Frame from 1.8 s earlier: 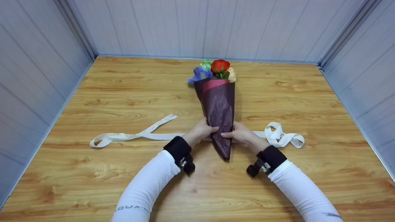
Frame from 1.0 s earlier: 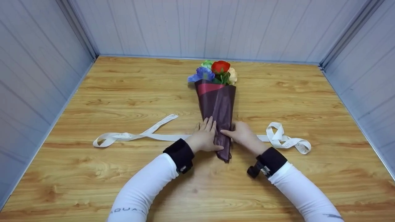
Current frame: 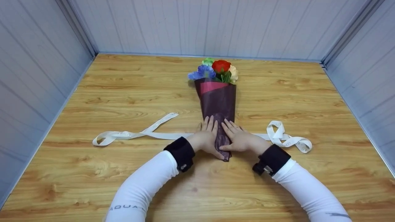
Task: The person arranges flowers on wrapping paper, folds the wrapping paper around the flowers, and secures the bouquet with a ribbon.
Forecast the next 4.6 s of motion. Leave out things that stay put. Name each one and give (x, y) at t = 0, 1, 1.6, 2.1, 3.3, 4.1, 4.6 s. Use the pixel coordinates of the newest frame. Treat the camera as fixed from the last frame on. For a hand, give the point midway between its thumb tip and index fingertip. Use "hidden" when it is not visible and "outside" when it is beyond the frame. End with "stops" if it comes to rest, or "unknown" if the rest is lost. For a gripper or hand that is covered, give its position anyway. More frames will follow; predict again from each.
white printed ribbon: (184, 136) (193, 135) (200, 126) (215, 114) (218, 117) stops
left hand: (218, 137) (171, 133) (189, 119) (217, 96) (222, 96) stops

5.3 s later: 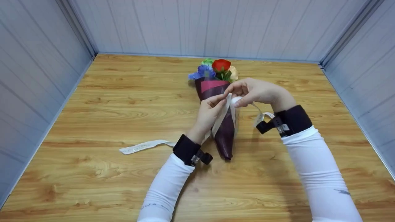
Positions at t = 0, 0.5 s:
left hand: (226, 97) (230, 103)
right hand: (226, 100) (225, 83)

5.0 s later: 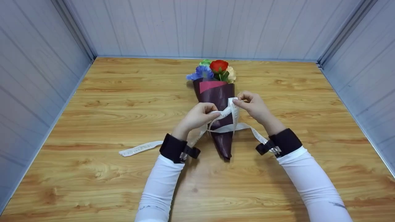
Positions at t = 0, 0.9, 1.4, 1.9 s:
left hand: (217, 115) (208, 111) (198, 104) (198, 101)
right hand: (234, 101) (247, 105) (248, 101) (241, 112)

